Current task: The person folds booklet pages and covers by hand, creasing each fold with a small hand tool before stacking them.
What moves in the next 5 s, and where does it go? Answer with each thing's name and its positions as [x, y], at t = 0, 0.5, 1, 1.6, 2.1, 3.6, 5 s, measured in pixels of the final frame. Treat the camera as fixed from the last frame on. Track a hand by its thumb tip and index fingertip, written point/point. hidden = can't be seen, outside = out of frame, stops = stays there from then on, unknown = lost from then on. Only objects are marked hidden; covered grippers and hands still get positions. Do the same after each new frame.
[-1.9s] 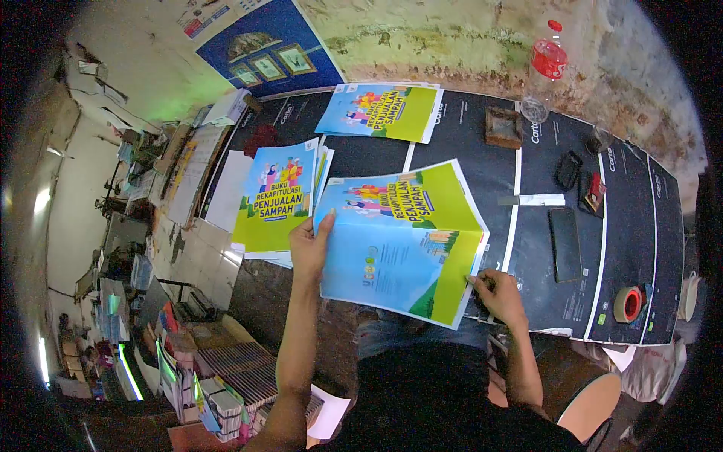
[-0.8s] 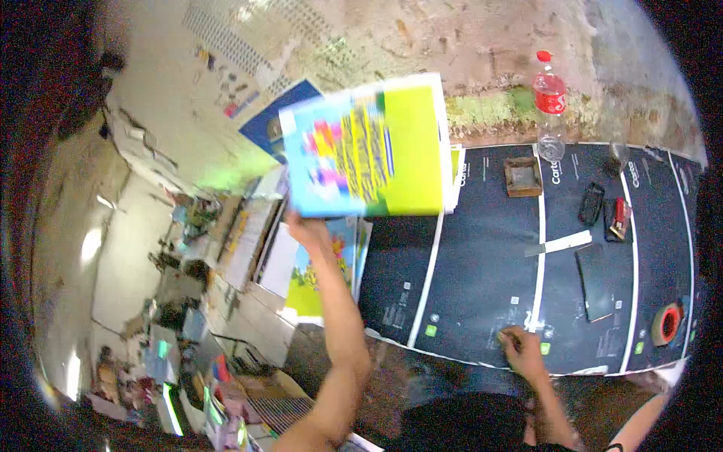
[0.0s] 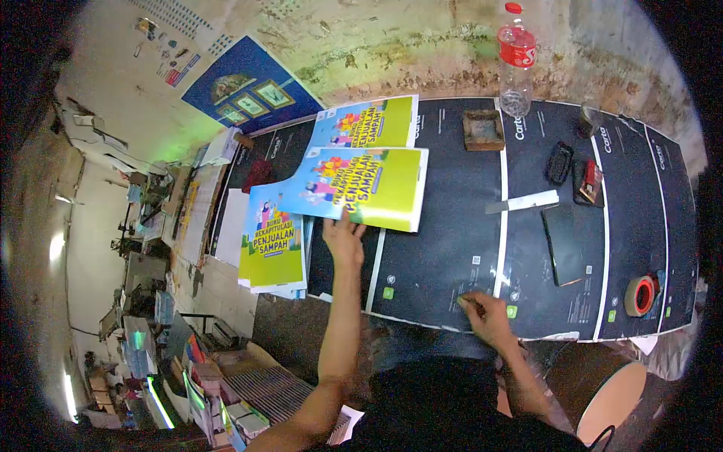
blue and green booklet: [356, 186] [358, 147] [364, 130] [364, 133] [367, 132] [330, 159] [330, 159]
blue and green booklet: [271, 237] [271, 237] [271, 237] [271, 237] [271, 237] [271, 237] [375, 280]
left hand: [344, 208]/[337, 199] [342, 164]/[344, 164] [358, 144]/[360, 153] [305, 138]/[304, 156] [315, 138]/[310, 153] [251, 180]/[245, 179] [303, 282]/[294, 246]
right hand: [463, 304]/[465, 300] [461, 305]/[464, 298] [459, 303]/[463, 297] [458, 304]/[462, 299] [452, 262]/[456, 256] [387, 269]/[394, 255] [462, 321]/[467, 323]

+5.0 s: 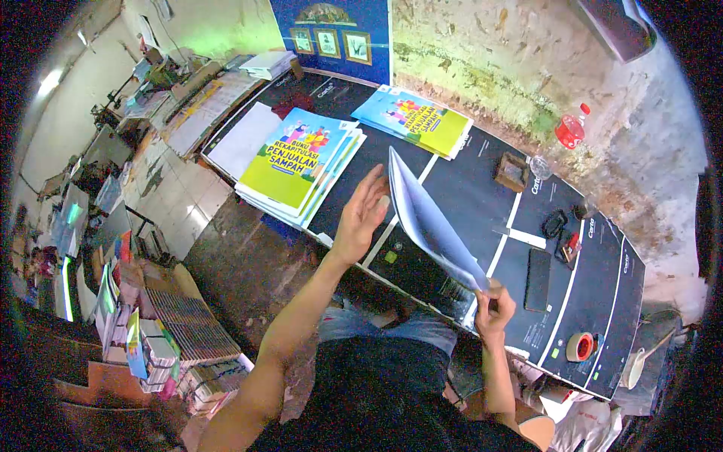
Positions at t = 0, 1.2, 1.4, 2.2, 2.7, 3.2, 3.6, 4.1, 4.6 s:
blue and green booklet: [435, 226] [443, 257] [446, 257] [447, 260] [447, 260] [434, 276] [437, 266] [457, 232] [343, 243]
left hand: [383, 196]/[376, 165] [387, 261]/[354, 215] [389, 256]/[361, 209] [392, 254]/[392, 213] [391, 257]/[399, 223] [384, 262]/[378, 240] [391, 256]/[391, 230] [478, 179]/[442, 161] [254, 132]/[279, 163]
right hand: [482, 289]/[483, 293] [475, 287]/[484, 275] [475, 288]/[484, 275] [474, 289]/[482, 280] [474, 289]/[482, 279] [472, 297]/[477, 283] [466, 291]/[474, 277] [507, 313]/[494, 256] [446, 311]/[444, 292]

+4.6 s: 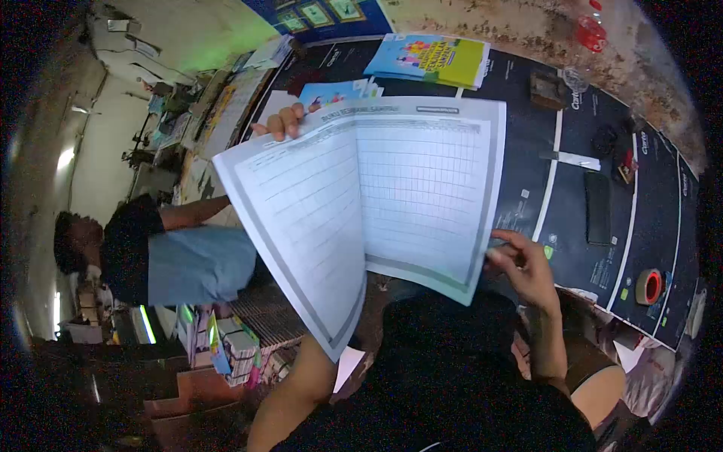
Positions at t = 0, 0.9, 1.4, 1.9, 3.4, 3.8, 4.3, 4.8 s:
blue and green booklet: [364, 203] [430, 197] [461, 197] [459, 193] [467, 190] stops
glass of dark drink: [628, 125] [628, 125] hidden hidden [637, 108] [662, 263] hidden hidden
left hand: [249, 125]/[276, 145] [254, 139]/[274, 128] [373, 336]/[379, 334] [437, 206]/[423, 182] [478, 195]/[458, 164] stops
right hand: [492, 258]/[489, 236] [528, 183]/[528, 186] [560, 216]/[560, 211] [486, 190]/[492, 157] [628, 113]/[637, 90] [622, 308]/[656, 210] unknown

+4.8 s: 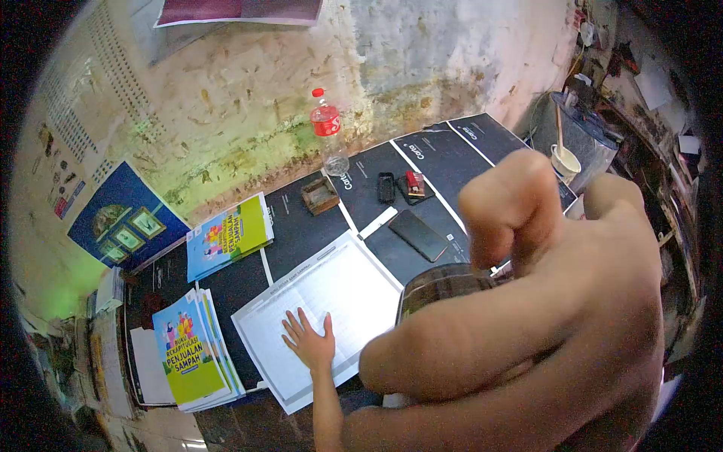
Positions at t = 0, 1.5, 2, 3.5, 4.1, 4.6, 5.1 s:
glass of dark drink: [450, 311] [397, 146] [382, 167] hidden hidden hidden hidden
flat white creasing tool: [377, 224] [377, 224] [366, 231] [416, 263] stops
left hand: [328, 318]/[298, 311] [286, 391]/[267, 386] [337, 378]/[347, 374] outside [252, 450]/[245, 450] [328, 451]/outside [305, 433]/[301, 438]
right hand: [430, 409]/[441, 343] [388, 157]/[396, 137] [376, 236]/[357, 223] [338, 337]/[323, 322] [273, 418]/[271, 408] [320, 418]/[321, 415] [343, 413]/[341, 411]

